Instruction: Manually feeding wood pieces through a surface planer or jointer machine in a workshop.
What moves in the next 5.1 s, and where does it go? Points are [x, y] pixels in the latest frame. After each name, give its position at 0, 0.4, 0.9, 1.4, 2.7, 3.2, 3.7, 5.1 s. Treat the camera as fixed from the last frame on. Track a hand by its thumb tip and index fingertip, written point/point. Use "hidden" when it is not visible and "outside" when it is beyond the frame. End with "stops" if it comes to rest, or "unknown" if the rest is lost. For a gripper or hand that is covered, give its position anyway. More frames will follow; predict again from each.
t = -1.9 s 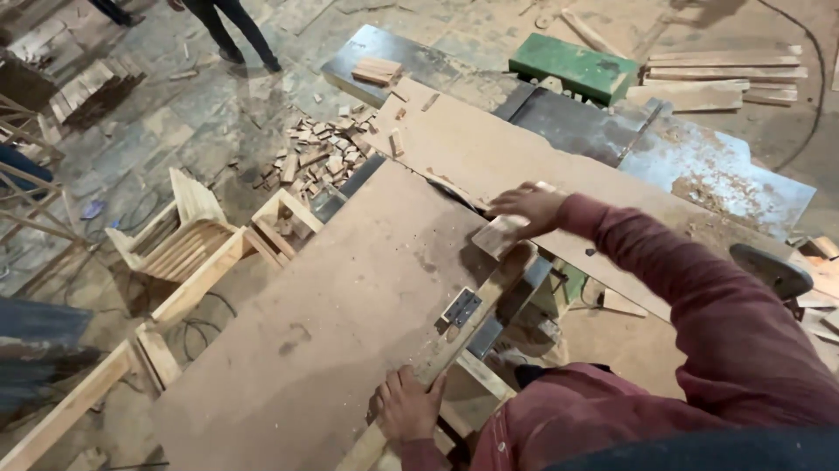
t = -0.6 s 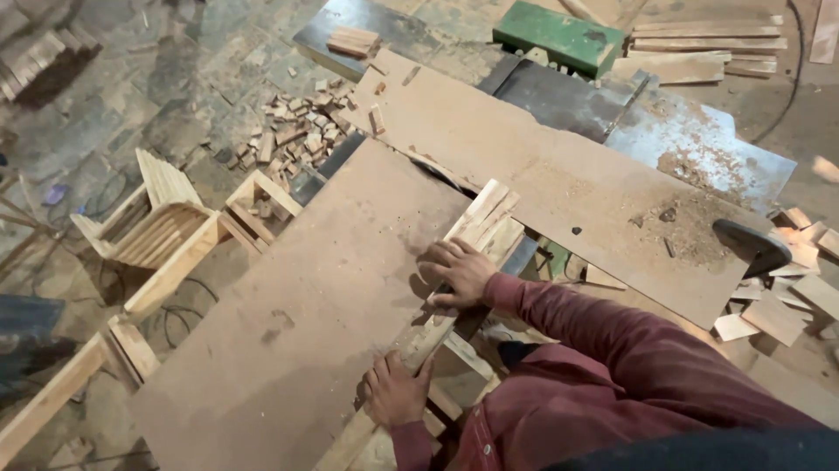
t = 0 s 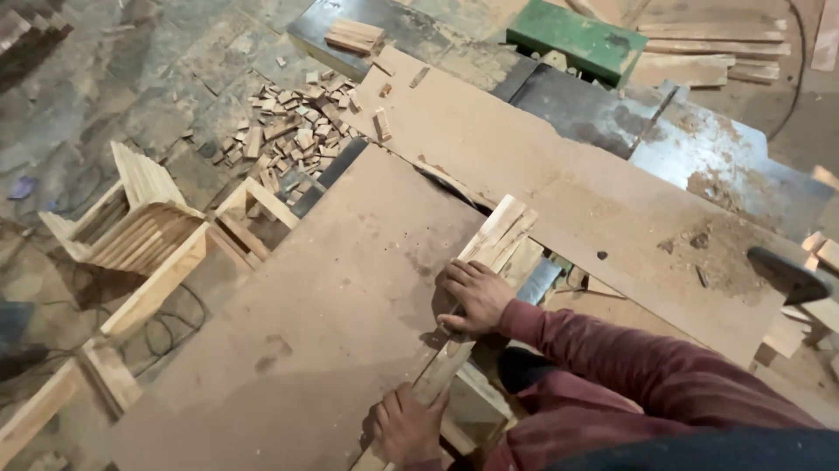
short wooden strips: [488, 243] [469, 240] [475, 252] [489, 254] [454, 347] [436, 323] [422, 296] [406, 208]
sliding saw table with wooden fence: [308, 327] [330, 368] [329, 347] [325, 359] [375, 353] [375, 353] [387, 332] [366, 336]
left hand: [442, 386]/[405, 387] [440, 371]/[403, 380] [439, 381]/[398, 380] [425, 386]/[394, 381] [459, 361]/[444, 337] [431, 330]/[415, 309] [410, 304]/[411, 284] [383, 208]/[373, 193]
right hand: [442, 317]/[442, 278] [435, 309]/[431, 271] [440, 313]/[439, 275] [466, 281]/[459, 275] [469, 350]/[455, 330] [465, 361]/[457, 301] [502, 370]/[469, 340] [515, 378]/[483, 345]

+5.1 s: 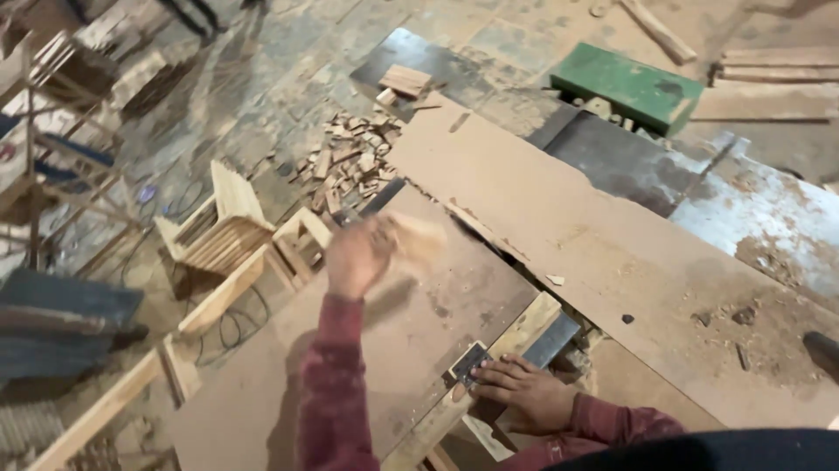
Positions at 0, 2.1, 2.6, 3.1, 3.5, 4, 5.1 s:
long wooden plank with dark streak: hidden outside outside outside outside outside [424, 348]
sliding saw table with wooden fence: [354, 360] hidden hidden [369, 319] stops
left hand: [392, 238]/[385, 222] outside outside outside outside outside [344, 461]/[341, 460]

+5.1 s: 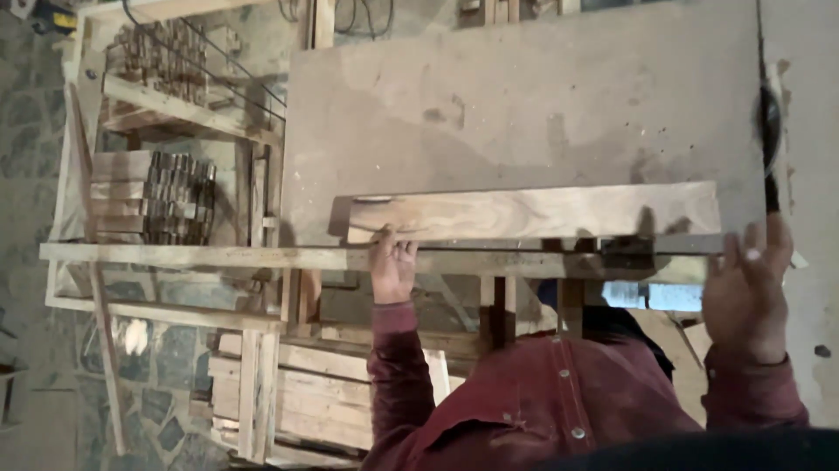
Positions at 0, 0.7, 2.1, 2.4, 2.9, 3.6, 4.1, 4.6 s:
long wooden plank with dark streak: [535, 213] [551, 206] [622, 216] [621, 217] [608, 219] [603, 153] [603, 163] [601, 175]
sliding saw table with wooden fence: [524, 137] [524, 137] [534, 124] [539, 120] [519, 112] [513, 81] [518, 89] [523, 93]
left hand: [389, 233]/[388, 231] [543, 231]/[532, 179] [592, 276]/[611, 207] [596, 272]/[613, 209] [616, 277]/[610, 212] [601, 205]/[605, 146] [597, 217]/[604, 152] [596, 231]/[604, 167]
right hand: [740, 252]/[762, 220] [620, 251]/[665, 223] [634, 241]/[680, 203] [635, 233]/[671, 205] [625, 232]/[658, 207] [627, 163]/[651, 144] [621, 178]/[652, 152] [622, 188]/[653, 167]

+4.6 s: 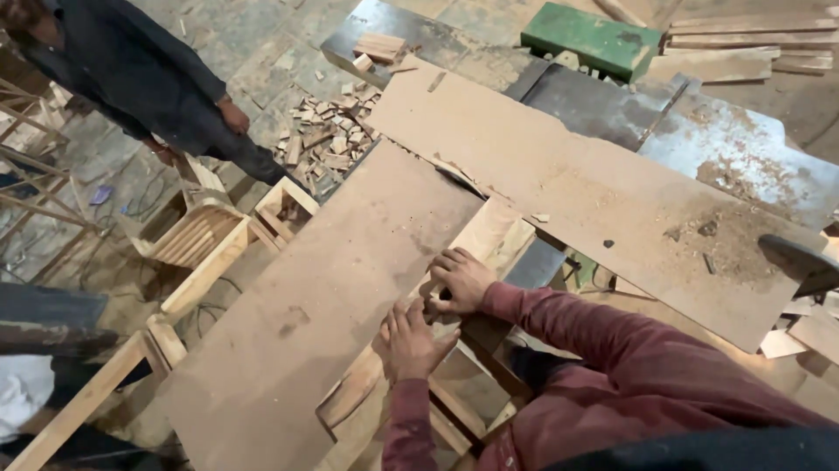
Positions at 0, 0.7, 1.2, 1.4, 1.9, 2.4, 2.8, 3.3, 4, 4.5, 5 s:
long wooden plank with dark streak: [417, 306] [422, 303] [404, 300] [380, 277] [423, 327] [431, 353] [506, 115] [500, 248] [556, 189] [548, 177] [554, 182]
sliding saw table with wooden fence: [330, 311] [337, 307] [312, 309] [300, 293] [337, 327] [341, 343] [341, 343] [341, 343] [341, 343] [340, 331] [334, 340]
left hand: [457, 334]/[416, 299] [462, 333]/[421, 298] [441, 324]/[399, 292] [414, 301]/[374, 267] [467, 349]/[418, 314] [455, 339]/[442, 329] [480, 251]/[457, 212] [396, 330]/[401, 312] [465, 281]/[461, 274] [473, 319]/[462, 300] [506, 403]/[511, 386]
right hand: [432, 303]/[434, 276] [438, 302]/[434, 273] [415, 293]/[412, 266] [391, 272]/[393, 250] [447, 319]/[442, 285] [504, 308]/[502, 294] [491, 196]/[483, 135] [504, 284]/[460, 249] [473, 294]/[460, 263] [473, 272]/[466, 258] [469, 289]/[464, 268]

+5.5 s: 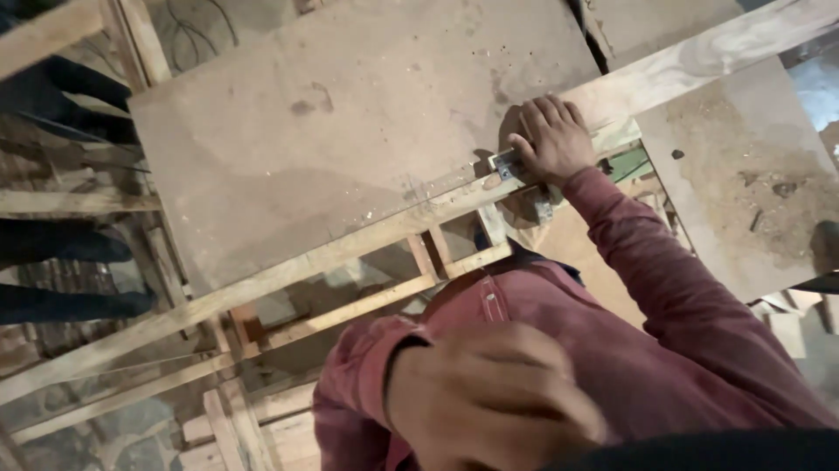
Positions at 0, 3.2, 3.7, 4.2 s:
long wooden plank with dark streak: [701, 58] outside outside [747, 104]
right hand: [508, 140]/[526, 102] [730, 10]/outside [706, 5]/outside [720, 131]/[715, 77]

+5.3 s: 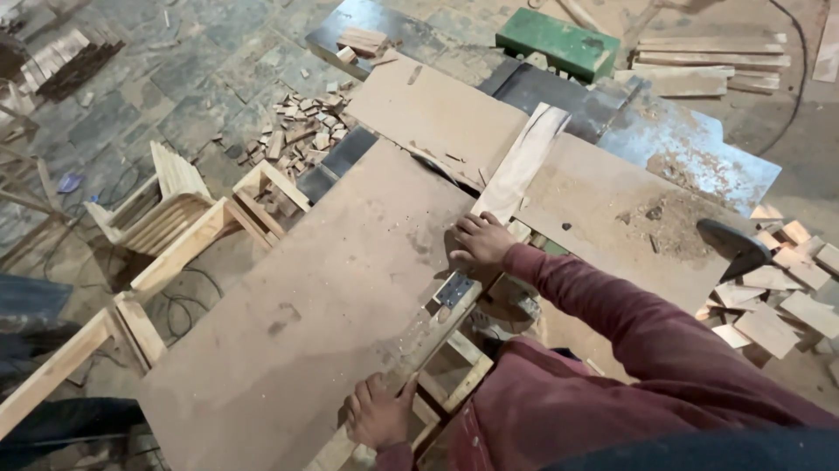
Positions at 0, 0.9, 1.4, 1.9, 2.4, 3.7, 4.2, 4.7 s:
long wooden plank with dark streak: [515, 177] [508, 187] [547, 151] [534, 117] stops
sliding saw table with wooden fence: [315, 314] [302, 306] [290, 314] [309, 298] [320, 288] [344, 286] hidden hidden
short flat wooden block: hidden hidden [460, 220] [474, 232] [470, 222] [536, 181] outside outside
left hand: [412, 375]/[377, 380] [414, 380]/[383, 390] [395, 362]/[359, 372] [405, 374]/[378, 375] [411, 364]/[378, 375] [414, 358]/[387, 354] unknown
right hand: [452, 255]/[454, 228] [447, 287]/[449, 247] [420, 268]/[419, 233] [436, 278]/[438, 240] [435, 268]/[436, 234] [560, 184]/[565, 174] outside outside/[837, 286]

